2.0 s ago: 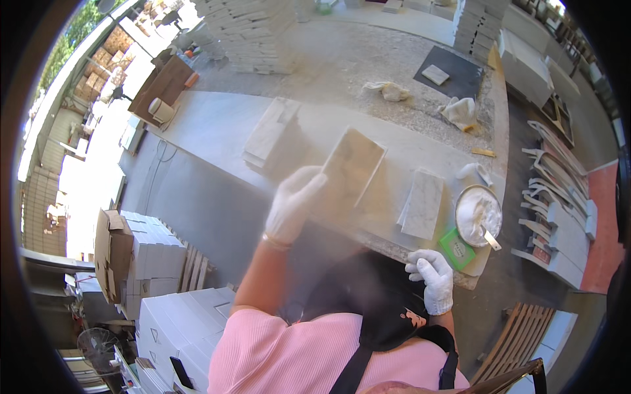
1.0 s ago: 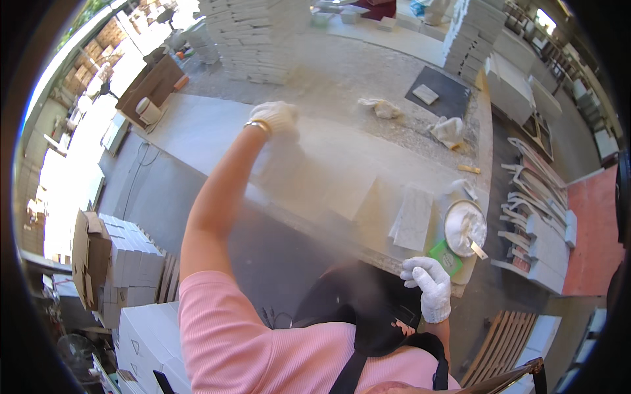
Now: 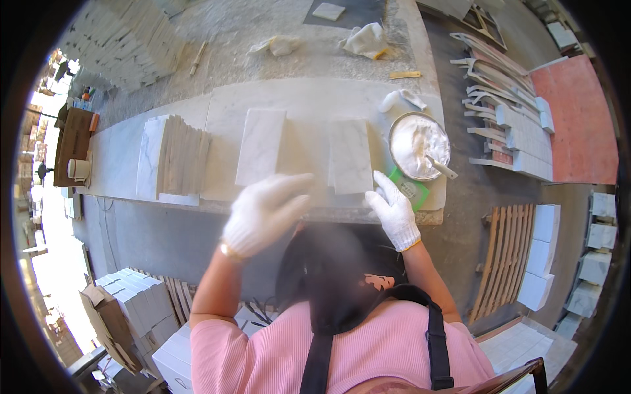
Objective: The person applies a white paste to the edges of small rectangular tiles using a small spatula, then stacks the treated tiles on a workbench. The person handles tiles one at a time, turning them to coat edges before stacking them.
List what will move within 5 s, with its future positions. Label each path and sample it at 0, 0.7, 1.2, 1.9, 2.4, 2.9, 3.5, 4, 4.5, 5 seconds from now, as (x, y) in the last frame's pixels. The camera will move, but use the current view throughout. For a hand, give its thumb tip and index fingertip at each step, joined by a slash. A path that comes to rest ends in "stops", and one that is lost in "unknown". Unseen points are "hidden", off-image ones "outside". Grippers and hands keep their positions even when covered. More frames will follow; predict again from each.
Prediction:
white marble tile: (351, 156) (350, 159) (360, 208) (374, 228) (374, 225) (358, 222) (342, 211) (255, 141) (251, 145) (251, 145)
white marble tile: hidden hidden (345, 153) (345, 153) (345, 153) (345, 153) (345, 153) (345, 153) (345, 153) (347, 168)
left hand: (298, 201)/(302, 180) (329, 186)/(336, 178) (350, 211)/(351, 187) (360, 219)/(366, 205) (356, 217)/(366, 203) (340, 202)/(355, 198) (321, 206)/(324, 187) (230, 134)/(225, 122) (324, 189)/(324, 169) (321, 189)/(326, 181)
right hand: (371, 193)/(376, 177) (376, 184)/(372, 178) (375, 237)/(373, 225) (403, 203)/(392, 198) (404, 200)/(391, 191) (385, 198)/(376, 190) (380, 192)/(366, 181) (384, 202)/(382, 187) (367, 206)/(367, 184) (365, 201)/(360, 200)

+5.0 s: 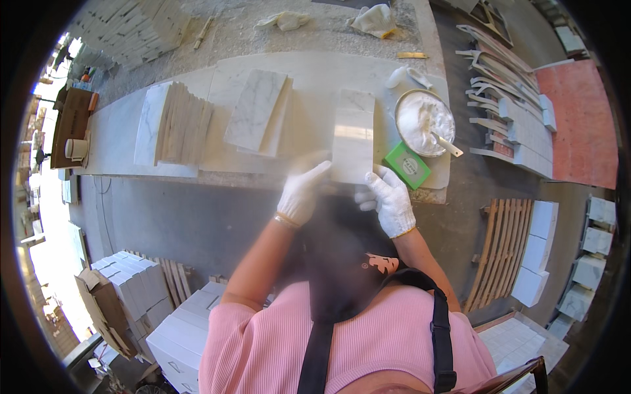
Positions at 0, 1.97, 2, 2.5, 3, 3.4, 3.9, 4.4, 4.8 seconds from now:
white marble tile: (353, 137) (150, 116) stops
white marble tile: hidden (353, 125) (353, 125) (353, 125) (350, 138) (356, 165) (359, 188) (363, 185) (358, 179)
left hand: (325, 161)/(329, 154) (136, 117)/(134, 107) (135, 118)/(135, 109) (325, 163)/(324, 141) (319, 161)/(320, 150) (347, 196)/(343, 173) (380, 161)/(339, 100) (325, 154)/(367, 161) (304, 148)/(368, 149)
right hand: (368, 175)/(363, 174) (374, 205)/(382, 170) (374, 204)/(382, 171) (361, 182)/(374, 157) (372, 189)/(370, 170) (359, 194)/(357, 181) (364, 220)/(365, 198) (375, 209)/(371, 196) (405, 170)/(406, 147)

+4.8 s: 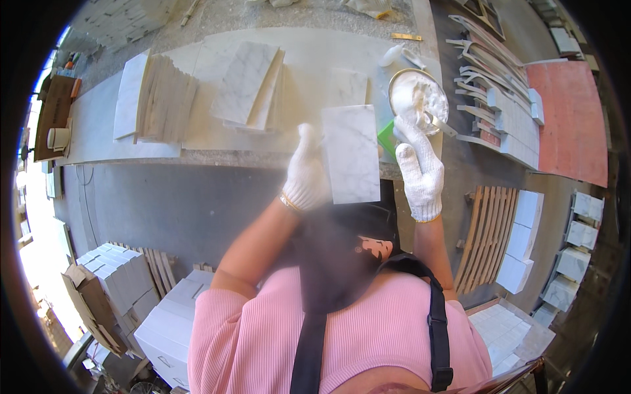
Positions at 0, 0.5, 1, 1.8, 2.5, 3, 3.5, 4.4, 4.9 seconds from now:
white marble tile: (352, 155) (341, 122) (383, 131) (394, 136) (400, 140) (395, 138) (364, 133) (186, 107) (127, 95)
left hand: (295, 121)/(361, 125) (279, 100)/(352, 95) (346, 115)/(381, 109) (353, 120)/(384, 119) (361, 123)/(398, 118) (363, 126)/(394, 120) (309, 97)/(367, 97) (188, 89)/(183, 55) (150, 59)/(136, 38)
right hand: (400, 147)/(401, 124) (383, 197)/(378, 181) (423, 145)/(413, 140) (449, 143)/(428, 126) (449, 153)/(425, 141) (447, 153)/(425, 142) (396, 169)/(383, 166) (406, 166)/(392, 163) (400, 175)/(387, 171)

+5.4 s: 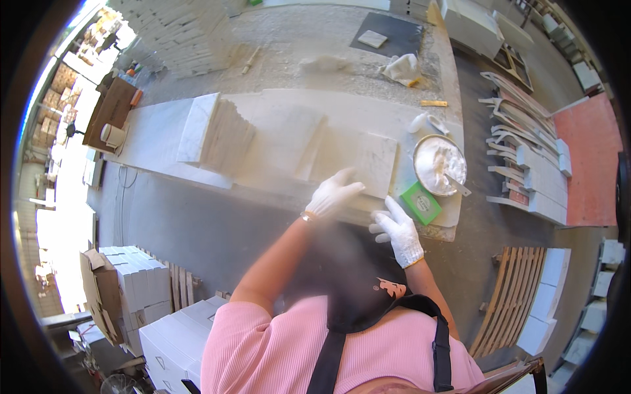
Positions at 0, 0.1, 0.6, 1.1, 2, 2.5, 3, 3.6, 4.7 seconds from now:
white marble tile: (376, 165) (376, 165) (382, 192) (393, 217) (398, 225) (391, 199) (390, 198) (389, 199) (338, 170)
left hand: (360, 191)/(352, 178) (360, 181)/(358, 178) (370, 205)/(377, 203) (372, 168)/(388, 172) (392, 214)/(406, 191) (380, 185)/(390, 166) (378, 183)/(387, 164) (374, 186)/(384, 165) (255, 138)/(256, 123)
right hand: (379, 215)/(386, 200) (383, 211)/(388, 199) (397, 218)/(391, 205) (404, 242)/(402, 223) (449, 195)/(446, 184) (413, 240)/(418, 223) (409, 239)/(437, 206) (432, 222)/(423, 209) (359, 188)/(360, 191)

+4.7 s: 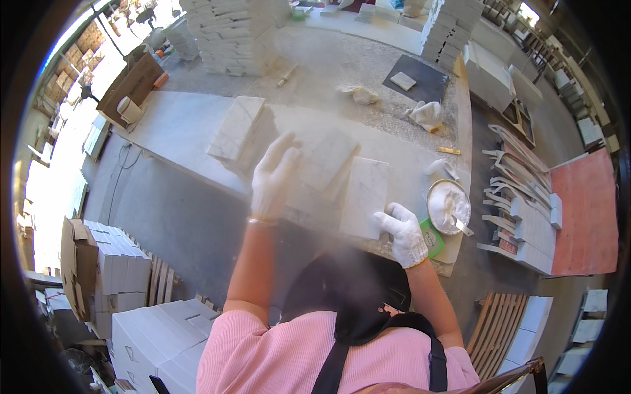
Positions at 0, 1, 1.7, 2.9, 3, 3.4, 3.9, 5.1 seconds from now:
white marble tile: (364, 197) (341, 170) (339, 176) (332, 167) (332, 167) (335, 184) (338, 183) (339, 166)
short stack of marble tiles: (333, 167) (341, 174) (340, 180) (333, 173) (333, 173) (336, 186) (339, 184) (342, 167)
left hand: (295, 151)/(294, 137) (322, 155)/(327, 141) (321, 157)/(332, 161) (316, 226)/(325, 222) (318, 221)/(324, 217) (313, 237)/(319, 234) (322, 242)/(323, 237) (225, 208)/(248, 213)
right hand: (379, 216)/(378, 220) (350, 154)/(362, 147) (360, 160)/(340, 161) (365, 132)/(359, 124) (347, 121)/(347, 125) (319, 147)/(329, 156) (330, 149)/(333, 149) (316, 96)/(315, 112)

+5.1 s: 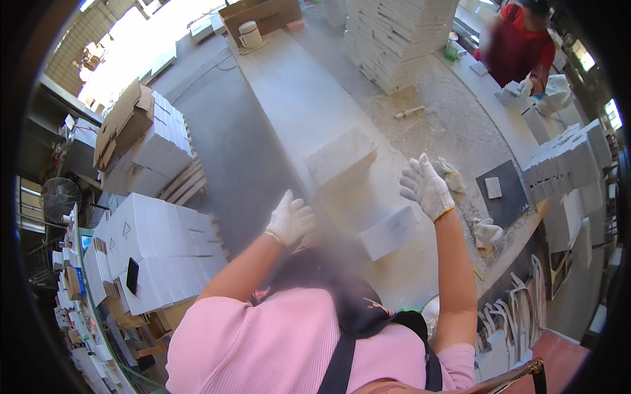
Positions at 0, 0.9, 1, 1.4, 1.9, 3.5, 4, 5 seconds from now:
white marble tile: (338, 155) (343, 161) (338, 159) (305, 103) (289, 71) (285, 56) stops
white marble tile: (389, 232) (389, 232) (389, 232) hidden hidden (383, 232) (376, 229) (377, 238)
tall stack of marble tiles: (342, 165) (343, 170) (338, 167) (308, 113) (294, 80) (292, 73) stops
short stack of marble tiles: (390, 235) (390, 235) (390, 235) hidden hidden (382, 235) (375, 231) (375, 240)
left hand: (288, 191)/(302, 202) (326, 166)/(330, 172) (319, 159)/(322, 173) (291, 102)/(303, 114) (282, 103)/(286, 87) (387, 198)/(380, 213) (370, 234)/(380, 220) (367, 216)/(359, 229)
right hand: (420, 160)/(410, 165) (368, 190)/(362, 184) (360, 187)/(354, 181) (322, 133)/(325, 129) (301, 97)/(304, 94) (417, 240)/(406, 235) (416, 224)/(404, 217) (385, 253)/(376, 250)

